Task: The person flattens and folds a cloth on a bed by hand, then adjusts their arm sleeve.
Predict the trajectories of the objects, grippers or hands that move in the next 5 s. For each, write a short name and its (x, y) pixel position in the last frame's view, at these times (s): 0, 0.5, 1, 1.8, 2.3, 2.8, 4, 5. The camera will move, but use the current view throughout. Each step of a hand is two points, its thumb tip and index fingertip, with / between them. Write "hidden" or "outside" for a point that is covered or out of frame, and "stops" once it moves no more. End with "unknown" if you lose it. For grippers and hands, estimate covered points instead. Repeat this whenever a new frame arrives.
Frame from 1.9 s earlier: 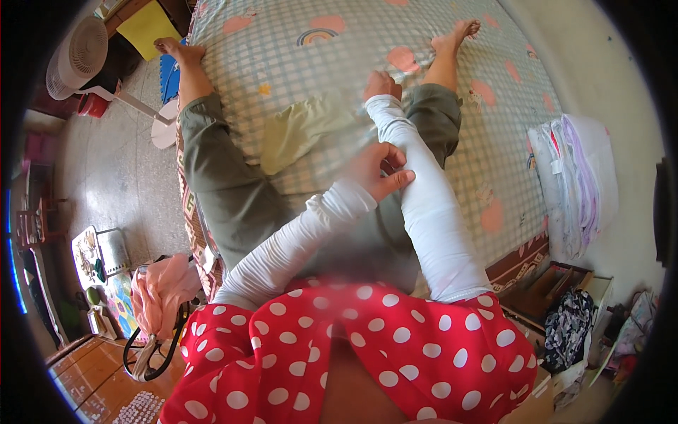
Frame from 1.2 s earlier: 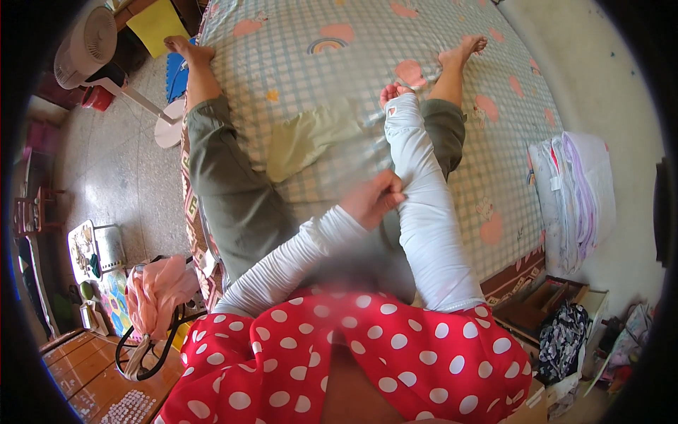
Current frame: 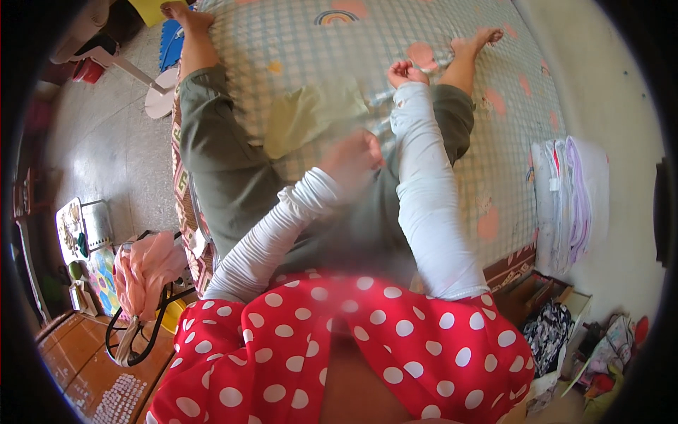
left hand: (383, 158)/(379, 157) (426, 218)/(423, 206) (430, 249)/(431, 239) (421, 271)/(427, 262) (431, 244)/(439, 223) (402, 246)/(414, 236) (458, 244)/(457, 234) (439, 327)/(439, 321)
right hand: (408, 66)/(410, 62) (386, 92)/(386, 92) (401, 74)/(402, 75) (452, 66)/(456, 66) (419, 51)/(417, 50) (415, 47)/(411, 49) (417, 99)/(426, 89) (423, 98)/(431, 91)

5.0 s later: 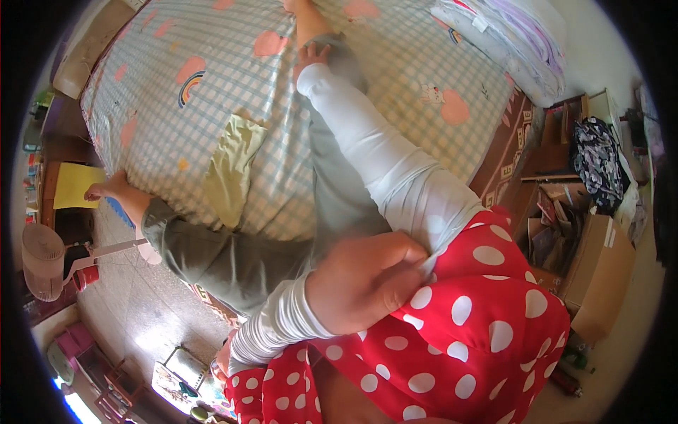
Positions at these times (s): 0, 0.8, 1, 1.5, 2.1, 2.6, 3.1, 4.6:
pale green cloth: (232, 166) (232, 166) (232, 166) (232, 166) (230, 170) (230, 155) (171, 101) (257, 181)
left hand: (415, 282)/(415, 274) (420, 260)/(437, 251) (416, 270)/(429, 256) (417, 275)/(437, 267) (256, 189)/(239, 174) (214, 178)/(210, 168) (159, 124)/(143, 112) (264, 193)/(250, 184)
right hand: (298, 73)/(299, 60) (294, 17)/(294, 15) (293, 12)/(293, 10) (287, 5)/(286, 5) (244, 143)/(227, 125) (251, 123)/(240, 126) (188, 87)/(179, 71) (274, 178)/(267, 173)

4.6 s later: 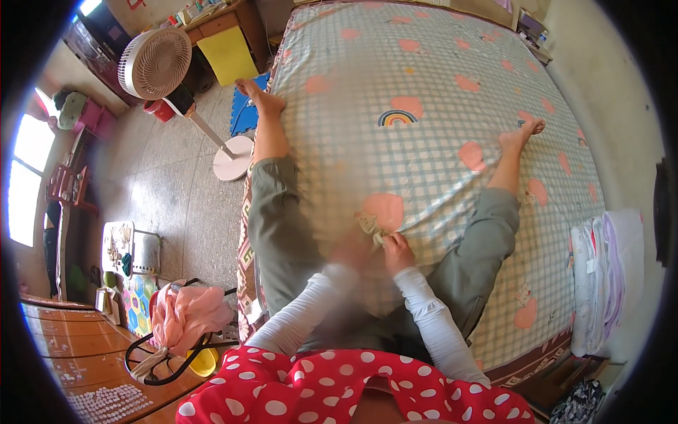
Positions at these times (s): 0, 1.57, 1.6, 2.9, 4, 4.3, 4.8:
pale green cloth: (372, 232) (370, 193) (371, 198) (334, 109) (365, 222) (377, 245) (368, 143)
left hand: (373, 249)/(370, 232) (354, 199)/(349, 186) (367, 207)/(361, 191) (340, 115)/(331, 101) (356, 226)/(354, 224) (369, 259)/(371, 241) (344, 145)/(350, 135)
right hand: (386, 245)/(386, 237) (365, 202)/(371, 180) (375, 209)/(383, 186) (356, 114)/(360, 97) (386, 232)/(386, 224) (401, 254)/(399, 245) (407, 155)/(406, 146)

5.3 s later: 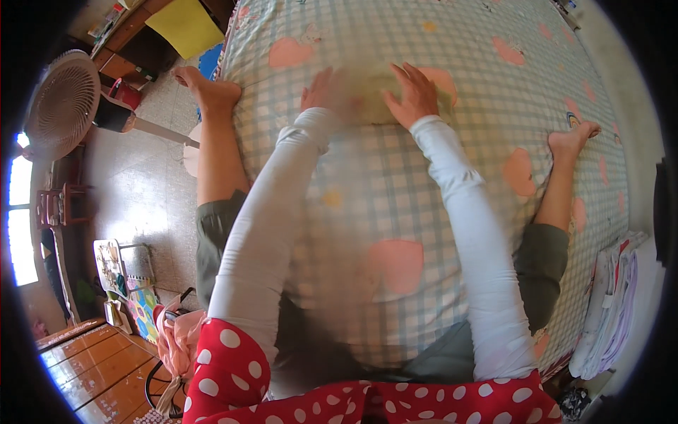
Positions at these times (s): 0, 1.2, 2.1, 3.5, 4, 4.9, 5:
pale green cloth: (368, 95) (392, 291) (430, 73) (411, 263) (413, 252) (395, 260) (396, 262)
left hand: (361, 99)/(347, 69) (364, 309)/(375, 295) (423, 92)/(413, 63) unknown
right hand: (387, 90)/(394, 65) (419, 295)/(416, 280) (443, 71)/(453, 50) (417, 267)/(430, 246) (406, 265)/(418, 245) stops

